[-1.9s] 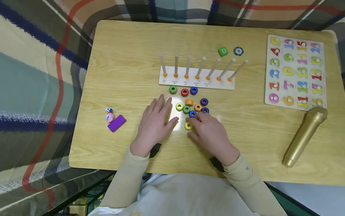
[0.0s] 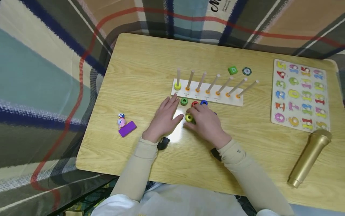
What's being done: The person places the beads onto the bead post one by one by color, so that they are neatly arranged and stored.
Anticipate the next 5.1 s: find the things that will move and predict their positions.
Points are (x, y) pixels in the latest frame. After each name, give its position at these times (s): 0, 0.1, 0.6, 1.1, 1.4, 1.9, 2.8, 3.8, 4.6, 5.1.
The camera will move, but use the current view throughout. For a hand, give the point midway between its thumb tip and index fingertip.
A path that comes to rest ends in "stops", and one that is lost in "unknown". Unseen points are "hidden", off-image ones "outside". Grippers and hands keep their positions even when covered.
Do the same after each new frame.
yellow bead: (189, 118) (189, 118) (192, 81) (181, 68) (178, 85) stops
green bead: (184, 101) (184, 101) (184, 101) (184, 101) (184, 101) (184, 101) (194, 70) (188, 89) stops
green bead: (196, 121) (196, 121) (196, 121) (196, 121) (196, 121) (196, 121) (196, 121) (196, 122) (196, 71) (189, 85)
right hand: (183, 117) (184, 119) (187, 81) (175, 67) (173, 67) (178, 102) (188, 69) (192, 124) (190, 70) (194, 72)

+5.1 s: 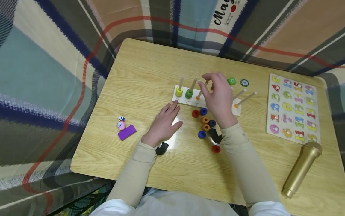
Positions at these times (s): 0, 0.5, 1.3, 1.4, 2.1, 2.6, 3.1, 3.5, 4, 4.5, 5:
red bead: (196, 113) (195, 114) (209, 80) (208, 80) (199, 99) stops
red bead: (216, 149) (216, 149) (216, 149) (216, 149) (216, 149) (221, 149) (231, 107) (211, 82) (202, 96) stops
blue bead: (203, 112) (203, 112) (203, 112) (203, 112) (203, 112) (203, 112) (203, 112) (203, 112) (203, 112) (204, 112) (218, 100)
right hand: (198, 80) (191, 115) (205, 80) (204, 79) (217, 98) (214, 149) (225, 106) (207, 81) (211, 87) (200, 113) (215, 99)

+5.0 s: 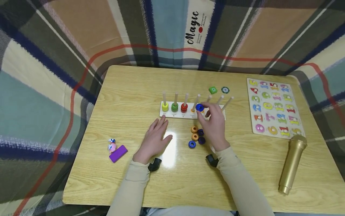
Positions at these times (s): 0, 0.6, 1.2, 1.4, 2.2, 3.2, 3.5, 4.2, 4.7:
blue bead: (200, 107) (200, 95) (194, 110) stops
blue bead: (192, 145) (192, 145) (192, 145) (193, 144) (205, 104) (194, 107) stops
orange bead: (194, 130) (194, 130) (194, 130) (194, 130) (194, 130) (194, 130) (196, 127) (213, 96) (203, 111)
right hand: (196, 107) (196, 94) (193, 115) (186, 143) (201, 106) (191, 121) (192, 127) (210, 96) (207, 100)

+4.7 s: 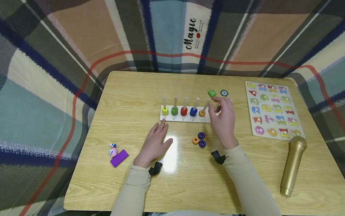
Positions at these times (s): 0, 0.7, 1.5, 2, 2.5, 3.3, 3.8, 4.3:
orange bead: (195, 140) (203, 128) (210, 99) (203, 111) stops
dark purple bead: (202, 136) (202, 136) (202, 136) (202, 136) (213, 130) (217, 105) (212, 113) (212, 113)
dark purple bead: (202, 143) (202, 143) (202, 143) (202, 143) (202, 143) (202, 143) (202, 143) (216, 122)
right hand: (206, 103) (198, 129) (205, 97) (207, 125) (209, 129) (221, 99) (197, 135) (211, 123)

